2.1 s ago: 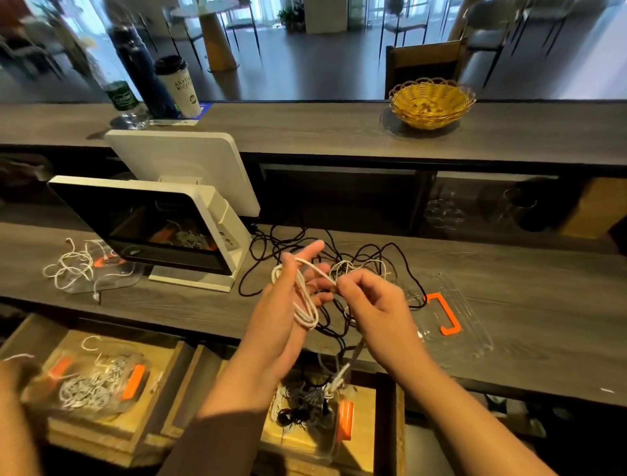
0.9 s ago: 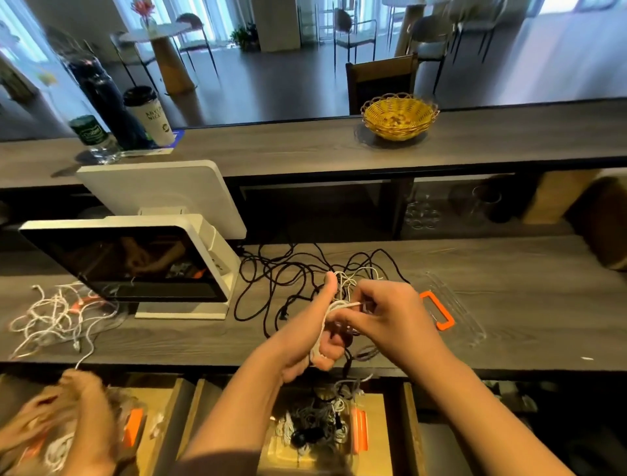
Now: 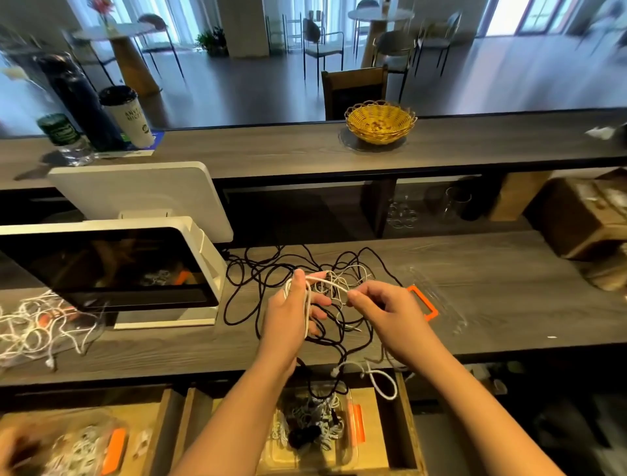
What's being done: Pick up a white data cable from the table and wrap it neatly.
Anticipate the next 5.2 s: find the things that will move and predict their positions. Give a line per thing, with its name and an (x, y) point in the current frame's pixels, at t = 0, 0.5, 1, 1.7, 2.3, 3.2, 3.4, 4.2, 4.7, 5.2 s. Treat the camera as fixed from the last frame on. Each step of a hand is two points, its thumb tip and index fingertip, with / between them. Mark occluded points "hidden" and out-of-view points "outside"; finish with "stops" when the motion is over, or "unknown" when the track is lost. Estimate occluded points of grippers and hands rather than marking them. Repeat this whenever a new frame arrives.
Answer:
thick white data cable: (309, 297) (284, 306) (284, 323) (290, 348) (337, 380) (311, 317) (324, 315) (399, 335) (387, 348) (335, 324)
left hand: (300, 270)/(327, 274) (246, 270)/(280, 256) (241, 259)/(261, 255) (274, 294)/(273, 309) (363, 395)/(368, 411) (287, 287)/(311, 273) (293, 282)/(315, 270) (401, 297)/(410, 320) (396, 331)/(416, 350) (305, 299)/(329, 287)
right hand: (348, 293)/(346, 308) (330, 333)/(329, 352) (334, 346)/(327, 365) (352, 335)/(365, 356) (386, 283)/(387, 294) (363, 329)/(367, 347) (363, 338)/(369, 358) (397, 326)/(398, 334) (405, 326)/(429, 329) (416, 293)/(435, 321)

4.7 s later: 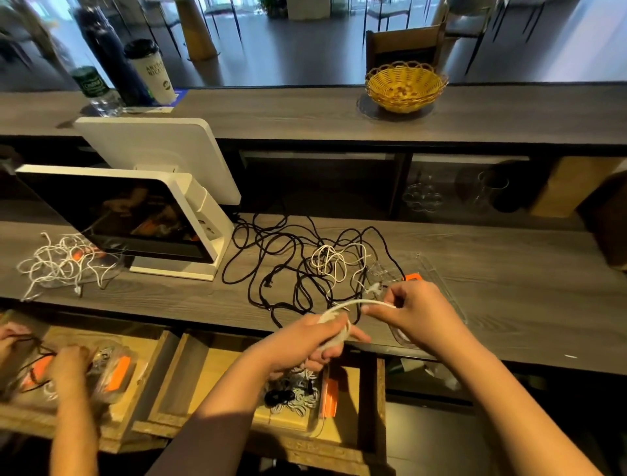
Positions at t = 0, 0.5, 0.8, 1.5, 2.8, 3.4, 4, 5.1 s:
thick white data cable: (335, 327) (284, 293) (281, 281) (315, 332) (302, 316) (295, 342) (299, 336) (309, 328)
left hand: (346, 311)/(367, 335) (264, 265)/(295, 257) (251, 257)/(280, 243) (327, 276)/(349, 309) (284, 283)/(317, 280) (281, 287)/(305, 302) (290, 288)/(285, 327) (302, 282)/(308, 328)
right hand: (359, 308)/(386, 315) (372, 275)/(388, 308) (346, 303)/(364, 336) (323, 299)/(331, 311) (281, 343)/(288, 350) (292, 378)/(294, 380) (315, 326)/(314, 350) (303, 307)/(307, 317)

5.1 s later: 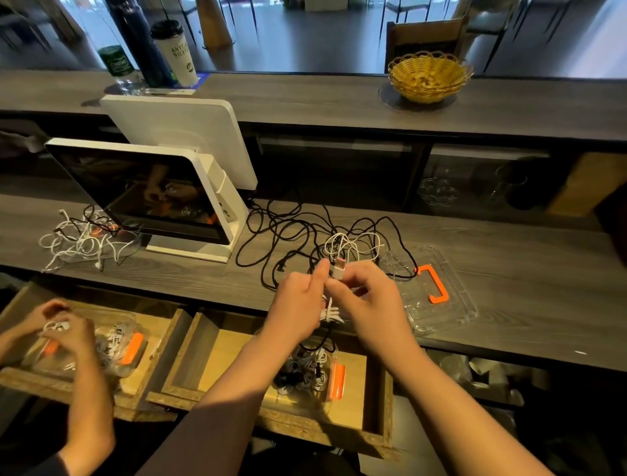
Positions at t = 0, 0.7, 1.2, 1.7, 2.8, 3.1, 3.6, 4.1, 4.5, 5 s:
thick white data cable: (331, 302) (343, 257) (337, 275) (334, 277) (331, 286) (331, 283) (345, 280) (359, 279) (357, 286) (359, 302)
left hand: (326, 258)/(329, 304) (326, 257)/(348, 267) (340, 263)/(352, 274) (337, 263)/(335, 273) (328, 282)/(336, 270) (333, 282)/(333, 268) (347, 278)/(349, 263) (353, 275)/(359, 266) (349, 279)/(363, 286) (348, 297)/(360, 299)
right hand: (327, 282)/(330, 291) (349, 270)/(351, 270) (348, 275)/(351, 271) (341, 277)/(347, 283) (342, 278)/(334, 272) (338, 284)/(335, 277) (347, 289)/(345, 285) (359, 291)/(355, 271) (357, 293)/(355, 280) (356, 308)/(353, 292)

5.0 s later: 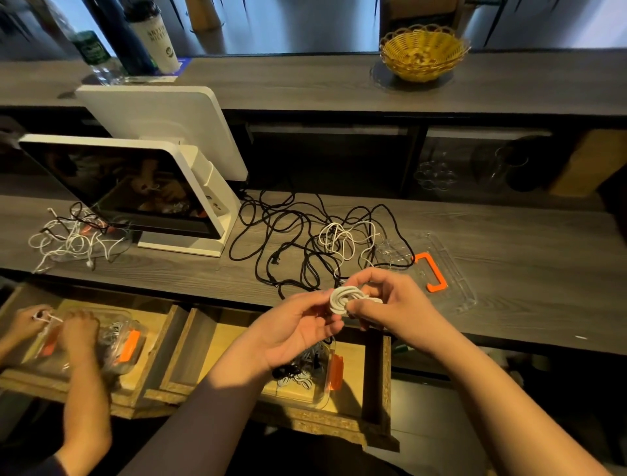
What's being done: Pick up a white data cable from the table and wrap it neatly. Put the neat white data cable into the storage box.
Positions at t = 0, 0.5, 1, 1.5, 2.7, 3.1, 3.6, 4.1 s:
thick white data cable: (349, 299) (339, 302) (334, 301) (321, 295) (280, 343) hidden hidden hidden
left hand: (337, 295)/(351, 295) (321, 297)/(333, 293) (318, 292)/(330, 288) (303, 289)/(311, 284) (266, 312)/(270, 332) (324, 254)/(324, 264) (346, 250)/(348, 255) (332, 212)/(343, 224)
right hand: (347, 306)/(343, 290) (332, 316)/(330, 297) (331, 314)/(327, 297) (319, 305)/(317, 295) (296, 327)/(315, 315) (346, 266)/(353, 263) (375, 263)/(372, 263) (343, 246)/(339, 243)

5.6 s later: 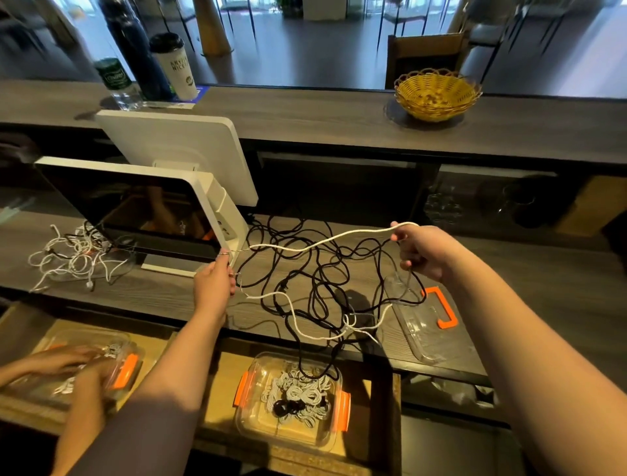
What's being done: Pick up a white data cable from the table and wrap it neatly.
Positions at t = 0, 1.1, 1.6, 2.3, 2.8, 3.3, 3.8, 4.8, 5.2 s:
thin white data cable: (294, 280) (343, 271) (324, 304) (306, 345) (303, 328) (312, 326) (309, 291) (296, 311) (294, 304)
left hand: (227, 251)/(237, 269) (354, 284)/(353, 276) (297, 302)/(297, 322) (307, 323)/(304, 337) (290, 308)/(283, 334) (303, 295)/(306, 319) (288, 262)/(280, 293) (275, 272)/(314, 268) (273, 259)/(309, 257)
right hand: (393, 226)/(390, 239) (378, 218)/(350, 213) (425, 225)/(397, 218) (313, 321)/(326, 347) (356, 272)/(355, 298) (297, 310)/(292, 288) (320, 305)/(310, 319) (305, 325)/(299, 352) (295, 344)/(298, 369)

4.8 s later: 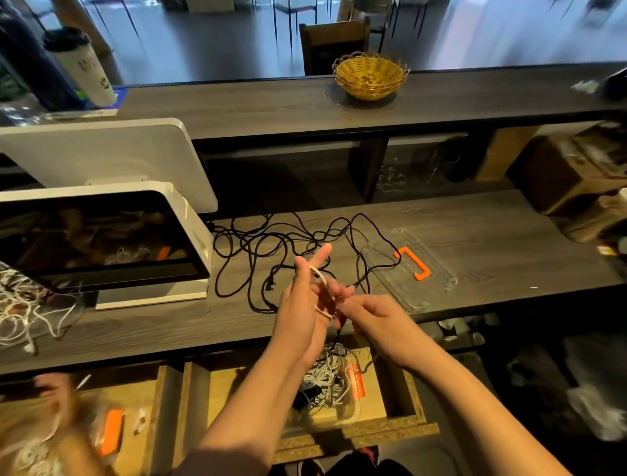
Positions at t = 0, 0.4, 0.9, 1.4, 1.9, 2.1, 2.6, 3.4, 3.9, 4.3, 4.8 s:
thin white data cable: (323, 292) (314, 287) (346, 307) (351, 318) (316, 302) (309, 301) (305, 344) (348, 337) (303, 319) (309, 323) (325, 301)
left hand: (307, 256)/(336, 245) (292, 247)/(322, 238) (348, 279)/(369, 292) (366, 312)/(388, 338) (293, 267)/(323, 257) (283, 267)/(311, 256) (292, 261)/(320, 266) (377, 344)/(387, 370) (282, 286)/(313, 279) (282, 286)/(313, 273) (332, 281)/(354, 279)
right hand: (340, 300)/(340, 327) (331, 322)/(338, 345) (339, 306)/(339, 313) (371, 278)/(378, 279) (346, 316)/(354, 335) (334, 323)/(345, 343) (301, 356)/(316, 376) (350, 305)/(376, 306) (350, 322)/(357, 342) (341, 342)/(351, 361) (340, 364)/(342, 374)

